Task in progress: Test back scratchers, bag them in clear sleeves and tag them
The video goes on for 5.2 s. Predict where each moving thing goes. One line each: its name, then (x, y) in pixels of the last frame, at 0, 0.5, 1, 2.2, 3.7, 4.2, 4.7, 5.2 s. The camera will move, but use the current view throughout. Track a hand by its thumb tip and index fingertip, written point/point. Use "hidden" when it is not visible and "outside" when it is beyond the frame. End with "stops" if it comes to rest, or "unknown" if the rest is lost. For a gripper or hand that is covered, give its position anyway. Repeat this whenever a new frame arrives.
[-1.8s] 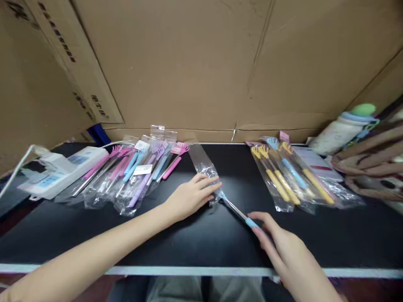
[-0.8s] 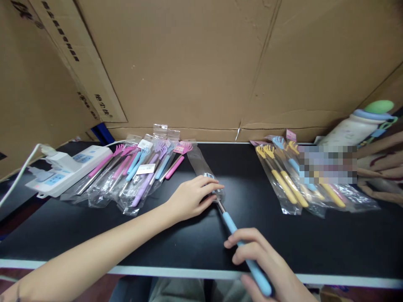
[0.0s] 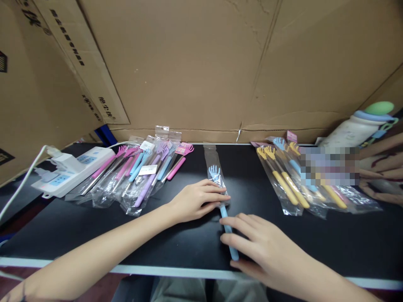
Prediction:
light blue back scratcher: (223, 208) (217, 176) (214, 171) (214, 173) (223, 188) (218, 186) stops
clear plastic sleeve: (215, 173) (216, 174) (214, 170) (213, 176) (223, 199) (218, 198) stops
left hand: (220, 204)/(231, 199) (220, 203)/(231, 198) (219, 200)/(229, 196) (218, 191)/(222, 184) (220, 158)/(218, 154) (217, 156)/(217, 154) (216, 156)/(217, 155) (217, 157)/(214, 156)
right hand: (235, 255)/(224, 243) (229, 206)/(228, 191) (226, 196)/(219, 185) (223, 198)/(225, 198) (222, 153)/(222, 154) (221, 155)/(222, 155) (221, 157)/(222, 158) (223, 157)/(220, 159)

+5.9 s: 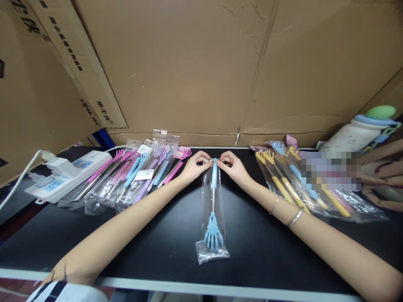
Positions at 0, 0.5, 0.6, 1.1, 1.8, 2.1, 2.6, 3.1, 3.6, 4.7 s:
right hand: (216, 161)/(221, 160) (217, 162)/(221, 160) (217, 163)/(221, 160) (217, 158)/(218, 165) (219, 158)/(221, 167) (217, 159)/(220, 169) (216, 159)/(218, 169) (216, 159)/(219, 170) (216, 160)/(218, 170) (217, 156)/(218, 162)

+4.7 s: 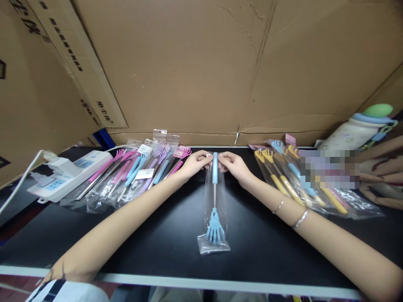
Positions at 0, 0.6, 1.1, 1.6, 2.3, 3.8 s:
light blue back scratcher: (215, 187) (220, 175) (220, 187) (217, 192) stops
clear plastic sleeve: (215, 199) (220, 172) (220, 187) (217, 192) stops
left hand: (217, 156)/(212, 160) (232, 131)/(224, 125) (216, 213)/(215, 213) (215, 223)/(209, 227) (206, 225)/(215, 230) (202, 195)/(207, 185)
right hand: (216, 155)/(217, 160) (239, 130)/(243, 127) (240, 219)/(230, 215) (228, 226)/(232, 231) (237, 226)/(229, 233) (237, 198)/(229, 187)

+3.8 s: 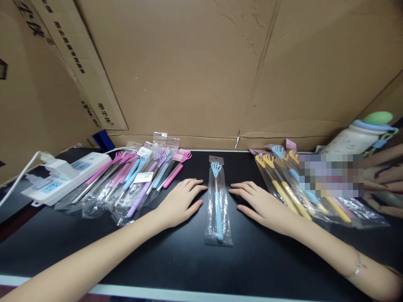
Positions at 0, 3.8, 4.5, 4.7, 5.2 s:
left hand: (202, 200)/(207, 190) (210, 228)/(221, 234) (209, 184)/(210, 178) (210, 185)/(212, 176) (213, 189)/(211, 180)
right hand: (238, 205)/(229, 193) (265, 262)/(249, 262) (228, 180)/(224, 176) (225, 181)/(222, 175) (224, 185)/(221, 178)

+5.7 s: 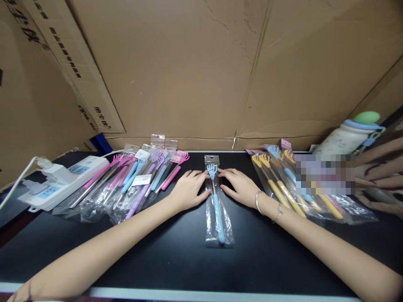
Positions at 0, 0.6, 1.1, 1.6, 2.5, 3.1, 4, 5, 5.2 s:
light blue back scratcher: (216, 199) (216, 200) (211, 215) (212, 206) (212, 193) (216, 203) stops
clear plastic sleeve: (217, 200) (217, 201) (211, 215) (212, 208) (212, 196) (216, 206) stops
small pink and white tag: (177, 158) (177, 158) (177, 158) (177, 158) (177, 158) (177, 158) (177, 158) (176, 150) (182, 142)
left hand: (211, 190)/(210, 179) (219, 208)/(221, 197) outside/(220, 252) unknown
right hand: (223, 186)/(218, 178) (223, 186)/(218, 179) (225, 181)/(220, 181) (231, 174)/(228, 175) (221, 185)/(216, 178) (223, 184)/(217, 183) (226, 172)/(219, 173) (173, 151)/(177, 149) (182, 142)/(182, 143)

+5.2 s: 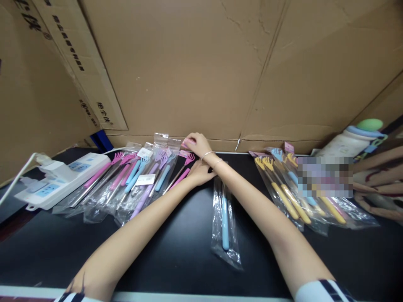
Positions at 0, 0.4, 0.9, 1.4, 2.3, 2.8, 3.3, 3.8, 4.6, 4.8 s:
light blue back scratcher: (224, 204) (226, 212) (224, 218) (222, 217) stops
clear plastic sleeve: (224, 210) (225, 218) (224, 225) stops
small pink and white tag: (187, 143) (229, 152) (231, 158) (230, 159) (224, 160) (227, 158) (226, 157) (226, 156) (221, 161) (222, 160)
left hand: (219, 170)/(218, 164) (222, 175)/(221, 162) (217, 170)/(218, 168) (212, 167)/(213, 167) (213, 161)/(215, 162) (214, 163)/(216, 164) (209, 163)/(210, 155) (211, 162)/(212, 161) (214, 166)/(217, 157) (215, 167)/(217, 157)
right hand: (186, 142)/(186, 143) (230, 153)/(228, 154) (229, 161)/(230, 160) (227, 162)/(230, 160) (221, 167)/(222, 163) (223, 163)/(227, 160) (227, 161)/(227, 150) (226, 160)/(228, 153) (225, 162)/(224, 158) (225, 161)/(224, 157)

